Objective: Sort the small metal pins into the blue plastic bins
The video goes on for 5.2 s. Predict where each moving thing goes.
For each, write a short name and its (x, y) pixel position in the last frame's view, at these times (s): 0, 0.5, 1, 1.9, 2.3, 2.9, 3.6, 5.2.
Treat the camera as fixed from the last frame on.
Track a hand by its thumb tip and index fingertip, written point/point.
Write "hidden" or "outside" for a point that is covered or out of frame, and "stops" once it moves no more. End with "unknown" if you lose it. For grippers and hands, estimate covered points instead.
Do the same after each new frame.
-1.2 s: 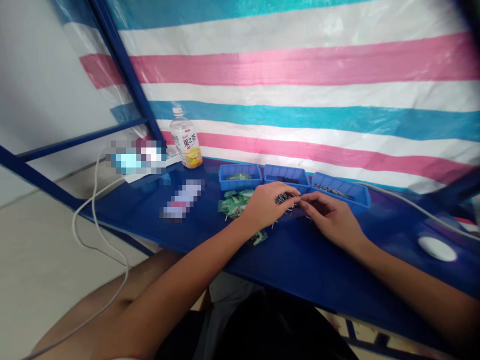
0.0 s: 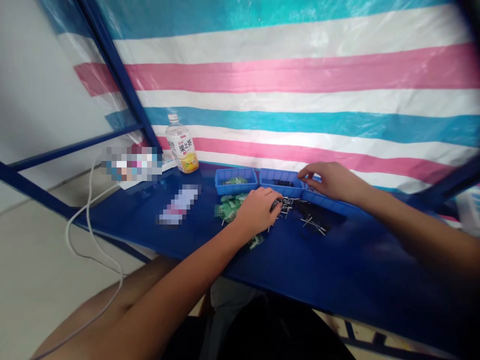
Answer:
right hand: (303, 181)/(297, 180) (288, 182)/(282, 185) (289, 186)/(286, 187) (319, 224)/(311, 214) (302, 212)/(294, 210) (292, 182)/(288, 184) unknown

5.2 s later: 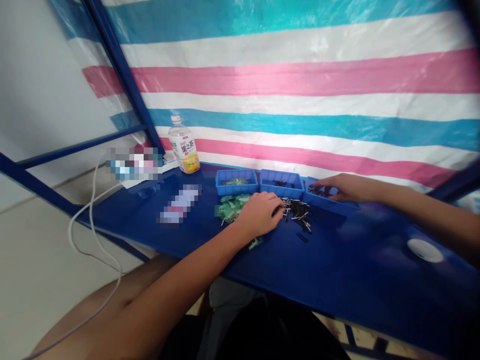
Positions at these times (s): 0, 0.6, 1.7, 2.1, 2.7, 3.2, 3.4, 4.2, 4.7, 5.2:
left hand: (282, 210)/(284, 211) (282, 211)/(283, 212) (282, 211)/(283, 212) (282, 212)/(283, 212) (282, 212)/(283, 212) (284, 209)/(284, 207) (283, 208)/(287, 200) (297, 195)/(301, 194) (303, 204)/(309, 204) (306, 205)/(313, 190)
right hand: (324, 198)/(311, 190) (329, 188)/(317, 180) (343, 181)/(340, 178) (344, 185)/(341, 178) (339, 179)/(335, 178) (317, 182)/(312, 178) (297, 220)/(288, 210) (306, 205)/(303, 203) (308, 208)/(309, 206) (313, 207)/(312, 191)

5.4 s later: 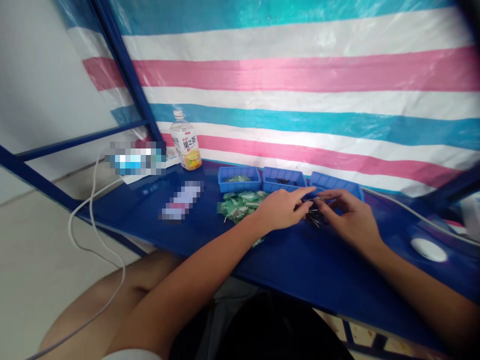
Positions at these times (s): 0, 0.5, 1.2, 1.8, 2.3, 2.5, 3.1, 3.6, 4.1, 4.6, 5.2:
small bunch of metal pins: hidden hidden (308, 198) (306, 202) (325, 187) (322, 187) (317, 190) hidden hidden hidden hidden
left hand: (309, 205)/(317, 190) (305, 201)/(314, 196) (304, 203)/(307, 198) (305, 202)/(305, 182) (294, 191)/(299, 183) (287, 189)/(290, 186) (282, 190)/(287, 189) (293, 195)/(297, 195) (294, 196)/(299, 196) (297, 199)/(304, 194) (305, 201)/(315, 195)
right hand: (318, 202)/(318, 196) (307, 206)/(309, 205) (315, 201)/(312, 194) (309, 206)/(311, 202) (327, 193)/(324, 188) (327, 194)/(320, 189) (325, 200)/(321, 194) (308, 240)/(324, 223) (303, 218)/(305, 215) (311, 211)/(307, 210) (318, 204)/(316, 204)

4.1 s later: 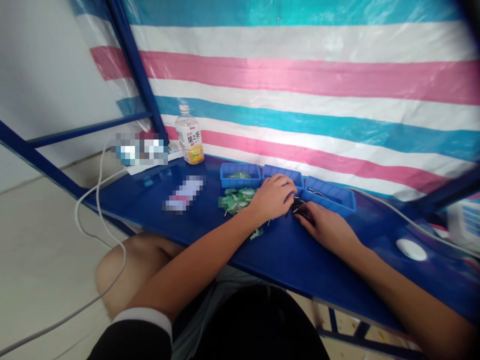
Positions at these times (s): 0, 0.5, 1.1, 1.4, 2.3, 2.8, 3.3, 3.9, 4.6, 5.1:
left hand: (292, 195)/(296, 195) (295, 198)/(301, 194) (302, 200)/(312, 195) (303, 198)/(313, 195) (301, 202)/(304, 194) (304, 205)/(308, 191) (304, 204)/(313, 196) (301, 202)/(300, 196) (304, 201)/(301, 186) (302, 194)/(302, 181)
right hand: (298, 216)/(301, 214) (306, 210)/(303, 209) (313, 204)/(312, 203) (309, 206)/(308, 203) (310, 206)/(307, 203) (306, 209)/(309, 206) (312, 204)/(313, 200) (309, 204)/(308, 194) (308, 201)/(304, 203) (301, 214)/(301, 205)

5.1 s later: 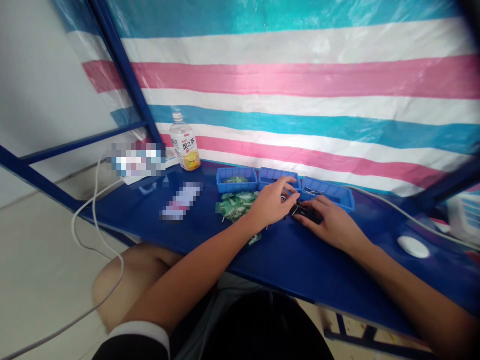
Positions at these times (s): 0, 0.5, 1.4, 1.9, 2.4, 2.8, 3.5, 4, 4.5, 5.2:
small bunch of metal pins: hidden hidden (302, 203) (301, 201) (302, 203) (312, 195) hidden hidden hidden hidden
left hand: (299, 196)/(299, 183) (299, 197)/(300, 184) (301, 200)/(306, 198) (301, 205)/(299, 198) (303, 206)/(302, 189) (293, 188)/(294, 176) (295, 191)/(296, 180) (296, 199)/(301, 190) (298, 205)/(306, 197) (300, 199)/(306, 191)
right hand: (300, 216)/(300, 207) (305, 215)/(298, 211) (305, 209)/(302, 206) (308, 207)/(304, 202) (302, 208)/(300, 208) (315, 197)/(313, 204) (302, 213)/(294, 208) (304, 204)/(304, 198) (303, 202)/(306, 194) (303, 202)/(299, 203)

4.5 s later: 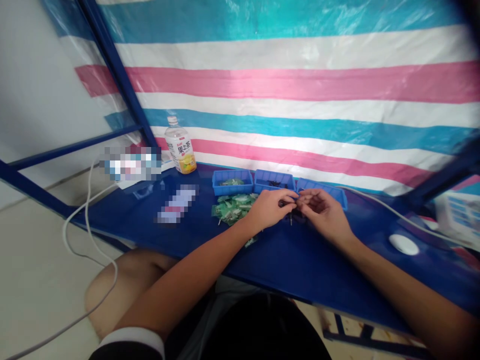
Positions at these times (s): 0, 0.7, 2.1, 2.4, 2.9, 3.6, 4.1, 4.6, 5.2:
left hand: (293, 206)/(301, 199) (295, 200)/(300, 192) (281, 185)/(285, 177) (284, 186)/(286, 177) (285, 188)/(287, 178) (286, 190)/(289, 182) (290, 201)/(301, 199) (290, 201)/(288, 198) (292, 207)/(298, 197)
right hand: (298, 203)/(301, 196) (298, 203)/(294, 204) (283, 217)/(269, 211) (282, 217)/(271, 212) (282, 216)/(274, 213) (293, 208)/(290, 208) (299, 209)/(295, 207) (300, 207)/(298, 205) (297, 211)/(299, 209)

